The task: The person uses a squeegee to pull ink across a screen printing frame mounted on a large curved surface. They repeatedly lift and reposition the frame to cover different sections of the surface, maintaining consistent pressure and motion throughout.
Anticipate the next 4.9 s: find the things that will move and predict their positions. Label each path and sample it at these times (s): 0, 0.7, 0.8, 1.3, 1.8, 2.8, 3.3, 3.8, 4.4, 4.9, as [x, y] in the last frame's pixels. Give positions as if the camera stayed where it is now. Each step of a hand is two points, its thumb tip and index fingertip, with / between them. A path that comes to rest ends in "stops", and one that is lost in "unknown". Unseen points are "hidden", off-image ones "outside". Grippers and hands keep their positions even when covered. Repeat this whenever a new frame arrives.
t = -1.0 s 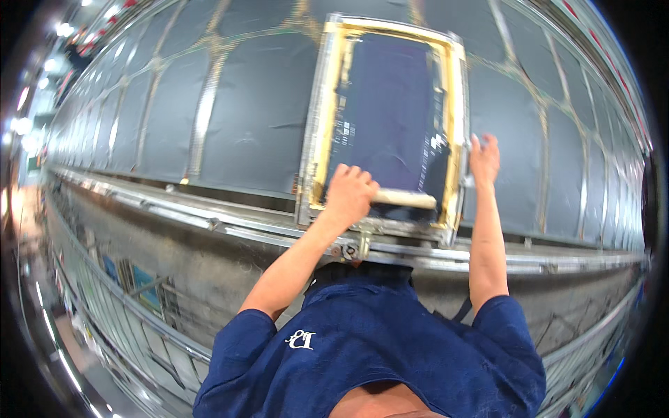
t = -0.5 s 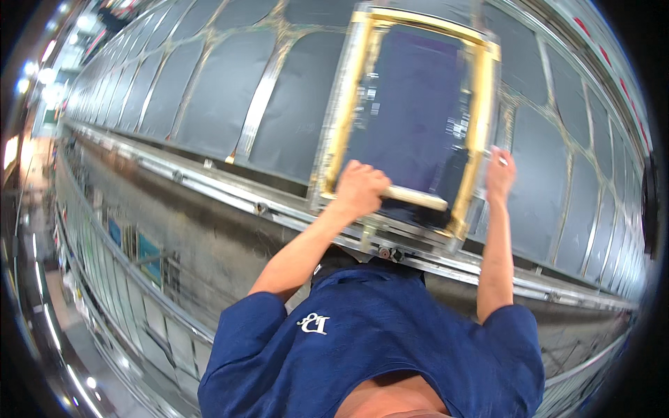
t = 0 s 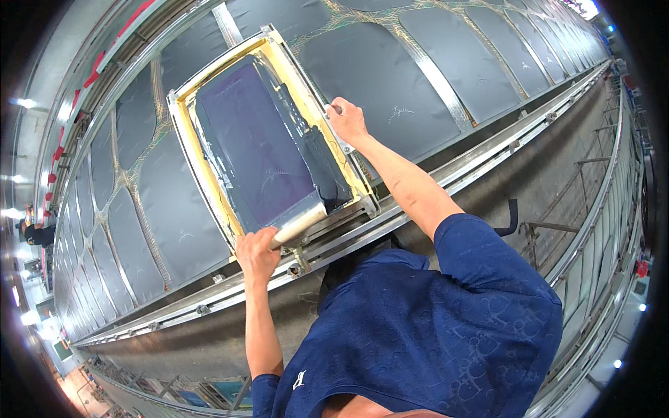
wooden-handled squeegee: [286, 230] [235, 126] [223, 99] [223, 79] [285, 191] [220, 70] [257, 135] [295, 208] [250, 235] [208, 278]
yellow-edged screen printing frame: [267, 146] [266, 153] [266, 153] [266, 153] [266, 153] [266, 153] [266, 153] [266, 153] [225, 165] [192, 201]
left hand: [272, 244]/[275, 233] [218, 140]/[222, 127] [213, 116]/[214, 109] [215, 100]/[211, 89] [269, 203]/[265, 202] [214, 88]/[208, 79] [246, 153]/[241, 146] [284, 219]/[278, 213] [239, 248]/[237, 238] [201, 290]/[199, 281]
right hand: [328, 108]/[331, 110] [257, 90]/[259, 81] [238, 88]/[239, 76] [238, 79]/[239, 69] [307, 182]/[303, 177] [236, 71]/[239, 62] [276, 135]/[274, 125] [318, 113]/[328, 104] [281, 122]/[289, 122] [224, 172]/[232, 172]

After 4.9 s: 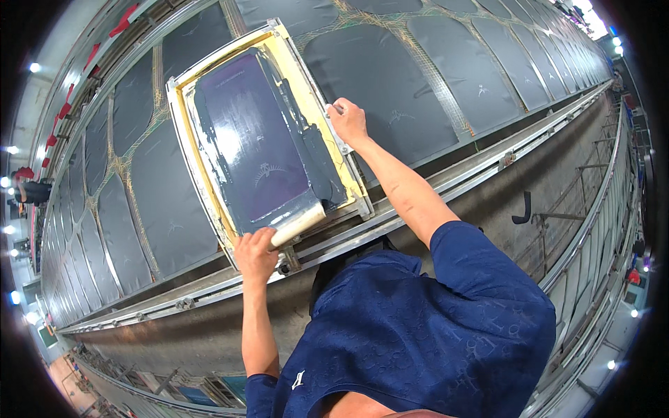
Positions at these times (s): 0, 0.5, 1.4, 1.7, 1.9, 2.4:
wooden-handled squeegee: [285, 229] [265, 164] [239, 76] [268, 146] [292, 201] [241, 84]
left hand: [269, 246]/[273, 232] [241, 179]/[248, 164] [228, 94]/[224, 83] [254, 163]/[248, 156] [275, 213]/[271, 208] [228, 101]/[222, 95]
right hand: [328, 107]/[334, 110] [335, 117]/[342, 114] [256, 78]/[256, 67] [287, 146]/[286, 134] [312, 197]/[310, 188] [259, 86]/[259, 76]

